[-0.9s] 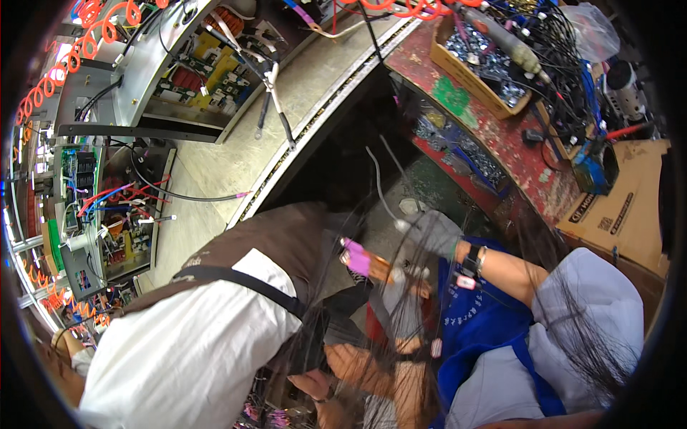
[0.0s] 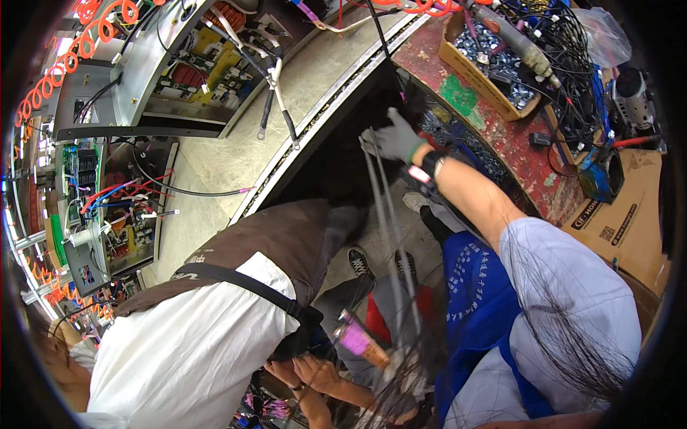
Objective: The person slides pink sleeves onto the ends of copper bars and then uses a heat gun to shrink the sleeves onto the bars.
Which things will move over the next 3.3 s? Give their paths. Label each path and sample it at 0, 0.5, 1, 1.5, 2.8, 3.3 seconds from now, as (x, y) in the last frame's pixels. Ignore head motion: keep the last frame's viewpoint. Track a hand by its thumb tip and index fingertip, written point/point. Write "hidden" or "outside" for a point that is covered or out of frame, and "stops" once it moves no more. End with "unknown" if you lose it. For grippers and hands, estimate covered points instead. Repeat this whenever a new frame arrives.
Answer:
copper bars with pink sleeves: (365, 345) (379, 277) (400, 261) (465, 350) outside outside
blue heat gun with gray cord: (389, 231) (397, 129) (453, 314) (454, 262) (484, 394) (477, 423)
left hand: (388, 363)/(398, 366) (406, 295)/(412, 285) (412, 256)/(419, 249) (476, 367)/(480, 363) outside outside
right hand: (388, 114)/(372, 131) (405, 143)/(401, 163) (453, 295)/(451, 292) (468, 267)/(466, 271) (488, 370)/(492, 385) (483, 405)/(488, 410)

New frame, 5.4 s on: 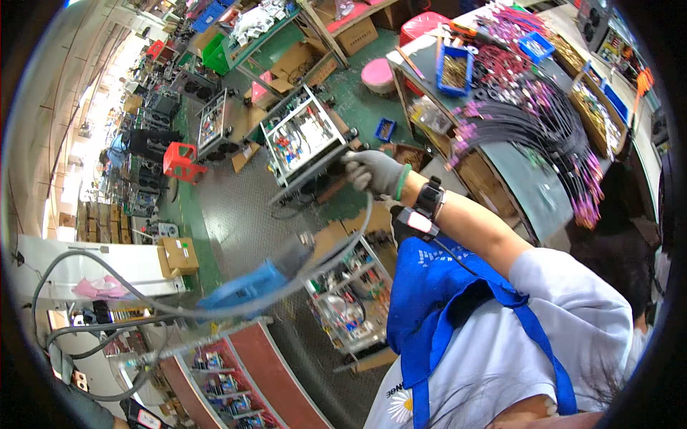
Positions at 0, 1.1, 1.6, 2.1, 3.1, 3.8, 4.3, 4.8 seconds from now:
blue heat gun with gray cord: (255, 284) (298, 5) outside outside outside outside outside outside
right hand: (351, 152)/(358, 157) outside outside outside outside (418, 11)/(412, 10) outside (479, 41)/(481, 45)

